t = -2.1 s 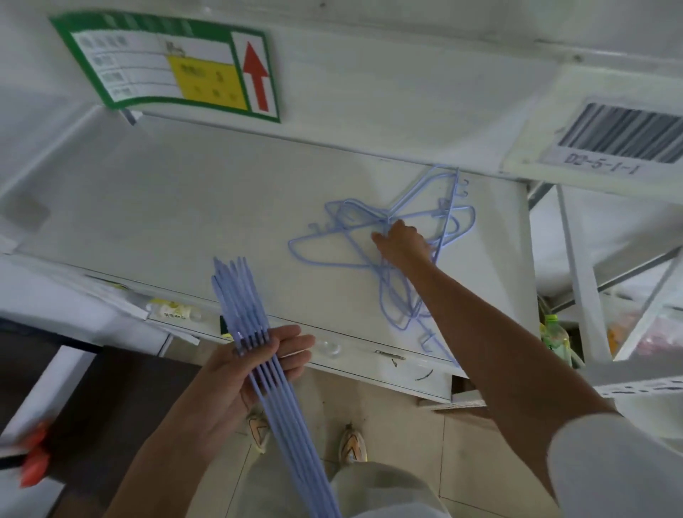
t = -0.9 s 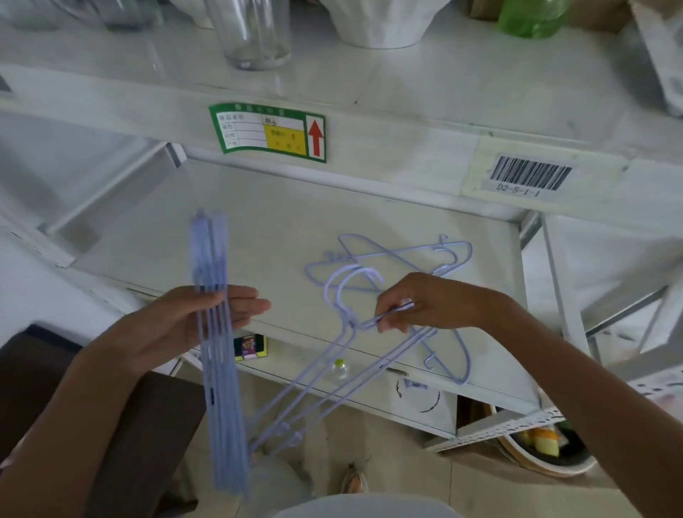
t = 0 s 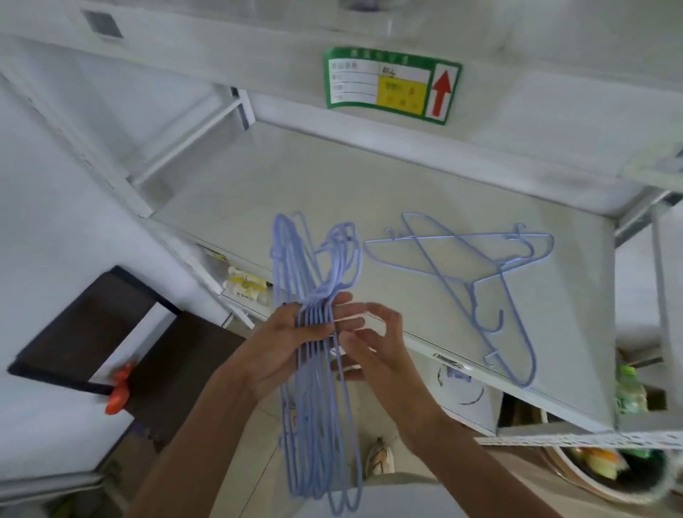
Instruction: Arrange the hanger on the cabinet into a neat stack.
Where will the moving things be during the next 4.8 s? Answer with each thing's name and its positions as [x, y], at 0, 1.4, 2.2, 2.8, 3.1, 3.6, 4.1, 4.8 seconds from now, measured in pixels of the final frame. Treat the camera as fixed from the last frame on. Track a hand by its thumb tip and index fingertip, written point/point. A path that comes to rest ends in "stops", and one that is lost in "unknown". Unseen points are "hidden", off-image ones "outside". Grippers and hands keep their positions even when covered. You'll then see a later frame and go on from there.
stack of blue hangers: [306, 368] [361, 344] [344, 359] [352, 375] [349, 378] [344, 353] [352, 368] [368, 363]
blue plastic hanger: [482, 286] [482, 286] [482, 286] [480, 287] [483, 294] [500, 267] [485, 312] [493, 311]
blue plastic hanger: [462, 256] [462, 256] [462, 256] [462, 256] [466, 262] [502, 225] [501, 266] [500, 268]
left hand: [336, 323]/[349, 297] [377, 281]/[392, 280] [345, 297]/[370, 298] [363, 318]/[382, 318] [357, 321]/[382, 320] [350, 295]/[374, 296] [355, 311]/[379, 314] [374, 306]/[390, 314]
right hand: [344, 335]/[360, 312] [359, 412]/[341, 432] [482, 304]/[471, 306] [505, 280]/[494, 277] [487, 283]/[486, 277] [526, 238]/[530, 237] [499, 292]/[495, 289] [507, 301]/[506, 303]

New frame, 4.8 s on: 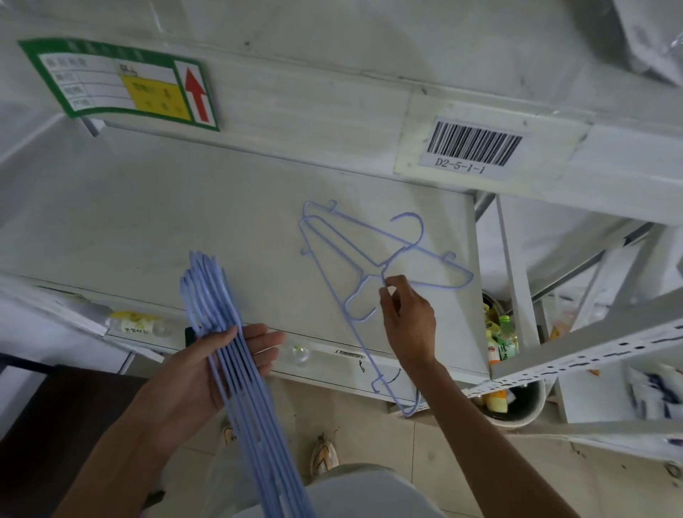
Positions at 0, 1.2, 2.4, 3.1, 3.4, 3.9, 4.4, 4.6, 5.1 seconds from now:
stack of blue hangers: [243, 390] [265, 417] [269, 465] [272, 443] [249, 438] [210, 459] [115, 481] outside outside
blue plastic hanger: [368, 302] [249, 362] [275, 445] hidden hidden hidden hidden hidden hidden
blue plastic hanger: [382, 254] [382, 254] [382, 254] [382, 254] [380, 256] [390, 287] [296, 400] [279, 389] [287, 382]
left hand: [237, 328]/[269, 328] [266, 349]/[283, 331] [263, 369]/[290, 356] [275, 374]/[296, 361] [256, 371]/[277, 357] [209, 387]/[228, 372] [93, 394]/[141, 359] [72, 416]/[117, 392] [78, 428]/[123, 404]
right hand: [386, 287]/[387, 289] [270, 379]/[281, 373] [313, 434]/[280, 464] [304, 426]/[285, 486] [382, 277]/[372, 283] [357, 274]/[365, 276] [299, 359]/[303, 365] [289, 370]/[284, 371] [278, 341]/[264, 353]

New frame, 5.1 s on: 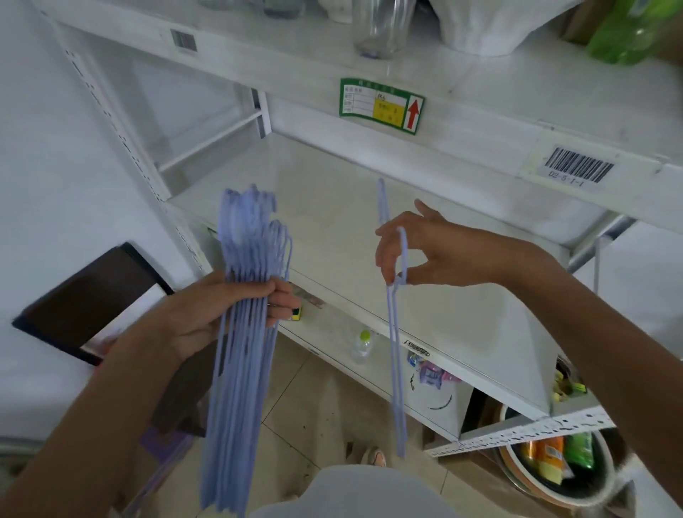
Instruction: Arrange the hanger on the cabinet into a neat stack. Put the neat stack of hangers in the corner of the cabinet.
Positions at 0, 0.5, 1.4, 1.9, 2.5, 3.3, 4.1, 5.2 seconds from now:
stack of blue hangers: [241, 352] [298, 375] [341, 348] [386, 311] [439, 271] [431, 280] stops
blue plastic hanger: [394, 310] [327, 366] hidden hidden hidden hidden hidden hidden
left hand: [273, 289]/[288, 291] [315, 308]/[322, 295] [342, 282]/[351, 277] [390, 260]/[392, 260] [447, 239]/[452, 240] [449, 261]/[451, 257] [412, 235]/[404, 242] [423, 247]/[407, 249]
right hand: [395, 281]/[389, 280] [311, 293]/[307, 284] [353, 385]/[336, 401] [396, 378]/[389, 386] [479, 331]/[465, 334] [448, 307]/[445, 317] [455, 296]/[453, 309] [485, 277]/[482, 272]

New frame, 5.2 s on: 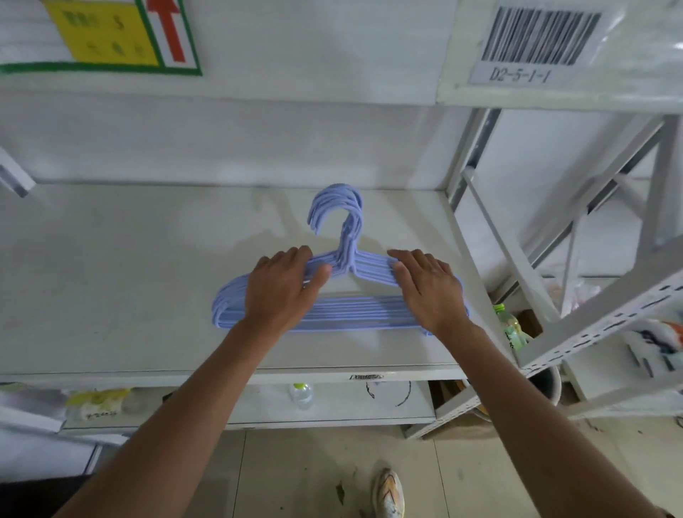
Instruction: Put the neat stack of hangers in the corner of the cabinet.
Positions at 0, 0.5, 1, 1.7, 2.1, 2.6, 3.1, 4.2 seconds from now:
stack of blue hangers: [344, 290] [345, 298] [345, 297] [345, 302] [348, 301] [363, 430] outside outside
left hand: [318, 259]/[300, 268] [308, 276]/[303, 276] [315, 274]/[307, 266] [315, 298]/[289, 278] [311, 283]/[273, 296] [310, 424]/[257, 491] outside outside
right hand: [403, 262]/[393, 254] [407, 271]/[403, 276] [403, 274]/[402, 280] [382, 289]/[410, 286] [381, 282]/[409, 279] [380, 363]/[426, 359] outside/[342, 509] outside/[78, 372]

